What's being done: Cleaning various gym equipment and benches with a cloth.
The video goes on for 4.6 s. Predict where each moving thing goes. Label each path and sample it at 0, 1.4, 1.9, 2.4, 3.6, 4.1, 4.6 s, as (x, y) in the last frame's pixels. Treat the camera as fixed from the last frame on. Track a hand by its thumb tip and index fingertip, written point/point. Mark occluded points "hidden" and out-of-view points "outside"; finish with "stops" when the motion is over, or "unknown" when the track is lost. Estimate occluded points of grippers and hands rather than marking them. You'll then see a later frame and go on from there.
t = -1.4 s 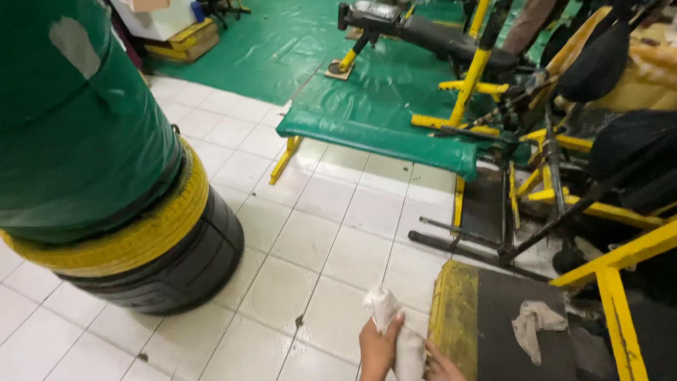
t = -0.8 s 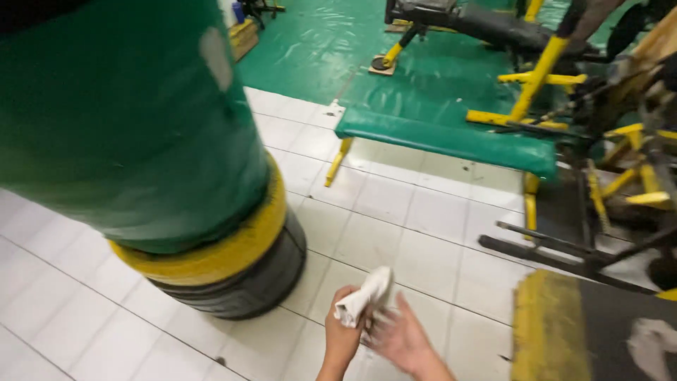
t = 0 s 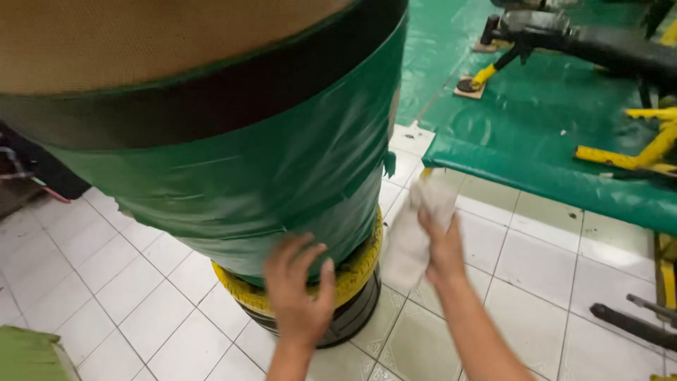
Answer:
white cleaning cloth: (417, 231) (142, 116) (12, 52) (53, 46) (329, 239) (263, 323) (253, 295)
left hand: (329, 264)/(320, 247) outside outside (3, 22)/outside (115, 255)/(109, 212) (199, 293)/(190, 267) (185, 284)/(173, 252)
right hand: (424, 215)/(434, 198) (151, 62)/(113, 26) (27, 46)/outside (90, 72)/(26, 40) (272, 287)/(274, 268) (262, 324)/(244, 310) (231, 293)/(222, 291)

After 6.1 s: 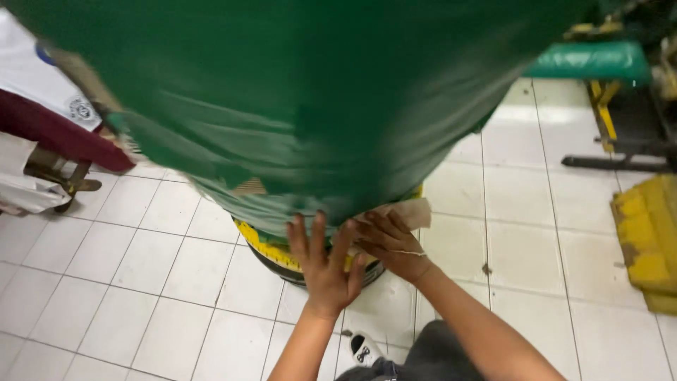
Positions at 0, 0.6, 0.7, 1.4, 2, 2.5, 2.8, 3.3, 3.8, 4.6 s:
white cleaning cloth: (397, 220) (495, 240) (522, 240) (657, 149) (666, 141) (636, 141) (631, 135) outside outside (626, 148)
left hand: (360, 255)/(349, 226) (468, 240)/(462, 226) (517, 234)/(510, 217) (653, 126)/(631, 121) (673, 109)/(664, 131) (616, 134)/(612, 136) (610, 145)/(602, 147) (639, 153)/(629, 149) (635, 159)/(637, 139) (629, 156)/(622, 148)
right hand: (370, 248)/(360, 240) (513, 216)/(498, 209) (537, 224)/(526, 213) outside/(667, 129) (676, 125)/(676, 133) (643, 137)/(652, 131) (630, 146)/(634, 133) outside outside (634, 148)/(628, 148)

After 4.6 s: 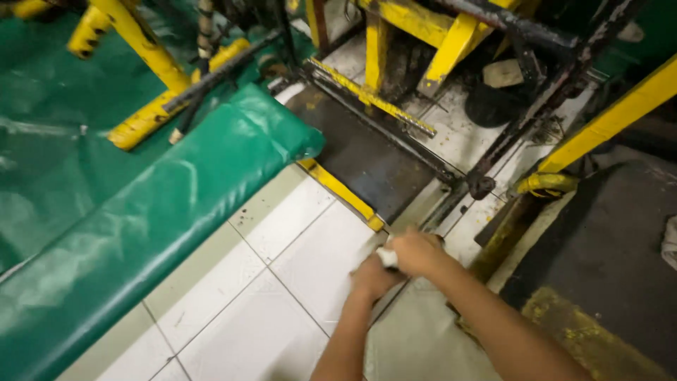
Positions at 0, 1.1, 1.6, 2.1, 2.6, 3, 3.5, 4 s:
white cleaning cloth: (387, 256) (414, 243) (294, 328) (268, 327) (261, 312) (70, 296) (165, 196) (109, 238)
left hand: (405, 279)/(383, 251) (378, 303)/(363, 283) (274, 332)/(286, 323) (234, 319)/(245, 310) (235, 297)/(253, 290) (38, 328)/(60, 323) (34, 286)/(17, 270) (49, 275)/(27, 255)
right hand: (398, 252)/(390, 250) (386, 287)/(374, 271) (288, 321)/(282, 313) (267, 319)/(269, 314) (247, 323)/(255, 276) (92, 319)/(69, 266) (142, 214)/(144, 181) (91, 229)/(91, 194)

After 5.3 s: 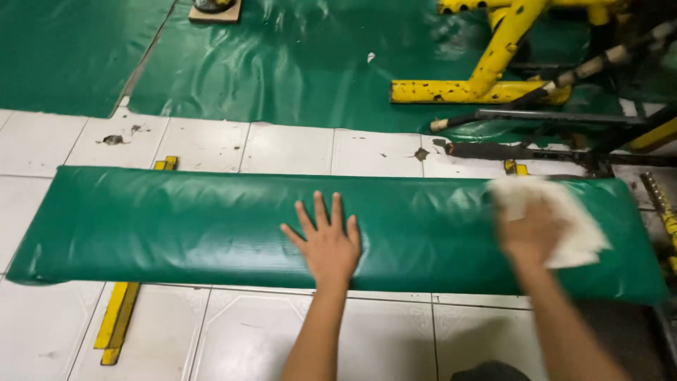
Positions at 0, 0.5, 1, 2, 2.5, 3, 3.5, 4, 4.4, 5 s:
white cleaning cloth: (548, 220) (454, 243) (249, 225) (360, 217) (194, 208) (186, 213) (240, 196) (334, 222) (313, 217) (206, 218)
left hand: (351, 220)/(334, 196) (272, 219)/(264, 189) (143, 189)/(140, 171) (112, 190)/(122, 181) (118, 193)/(122, 181) (115, 195)/(114, 179) (114, 195)/(114, 180) (113, 196)/(113, 183) (105, 194)/(112, 183) (129, 196)/(131, 184)
right hand: (496, 207)/(522, 192) (391, 230)/(414, 209) (223, 221)/(242, 190) (326, 215)/(346, 202) (203, 219)/(220, 190) (162, 243)/(157, 210) (211, 203)/(214, 179) (289, 217)/(317, 195) (273, 203)/(306, 183) (176, 251)/(176, 212)

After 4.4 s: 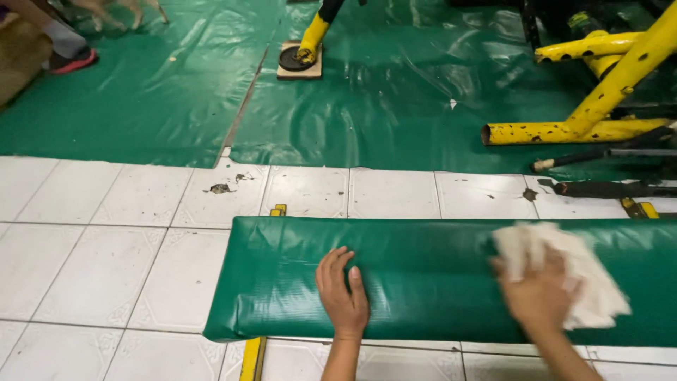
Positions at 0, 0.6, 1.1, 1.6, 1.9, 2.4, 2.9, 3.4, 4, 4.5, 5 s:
white cleaning cloth: (559, 275) (455, 284) outside (648, 251) (661, 233) (672, 256) outside (610, 247) outside (626, 267) outside
left hand: (354, 265)/(350, 252) (368, 265)/(360, 250) (539, 259)/(510, 238) (596, 263)/(566, 236) (598, 259)/(568, 235) (597, 257)/(565, 234) (588, 255)/(557, 235) (595, 255)/(563, 234) (592, 256)/(561, 236) (593, 261)/(562, 241) (594, 263)/(567, 245)
right hand: (493, 261)/(527, 236) (425, 324)/(422, 279) (631, 255)/(655, 222) (627, 273)/(625, 248) (623, 233)/(628, 219) (642, 288)/(635, 252) (635, 221)/(635, 197) (595, 283)/(580, 249) outside (620, 298)/(611, 265) outside

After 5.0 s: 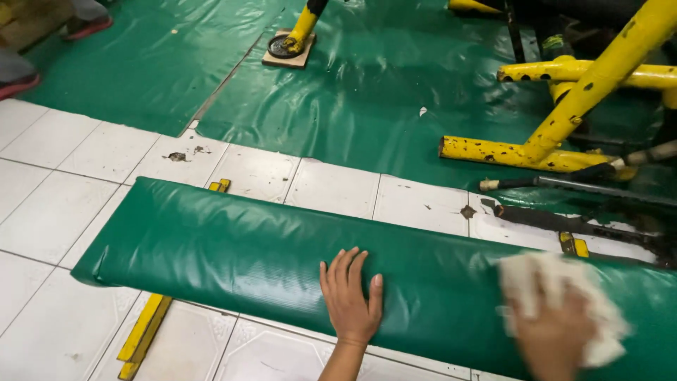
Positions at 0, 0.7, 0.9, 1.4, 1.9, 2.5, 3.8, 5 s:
white cleaning cloth: (561, 305) (375, 248) (391, 284) (441, 291) (244, 263) (138, 203) (112, 225) outside
left hand: (378, 275)/(363, 254) (371, 281)/(343, 254) (371, 281)/(351, 255) (381, 283)/(366, 262) (178, 238)/(171, 227) (65, 235)/(47, 224) (88, 249)/(83, 231) (642, 344)/(635, 297)
right hand: (504, 301)/(522, 273) (356, 278)/(348, 244) (379, 322)/(368, 288) (418, 333)/(413, 288) (219, 310)/(212, 268) (125, 232)/(121, 200) (98, 250)/(89, 229) outside

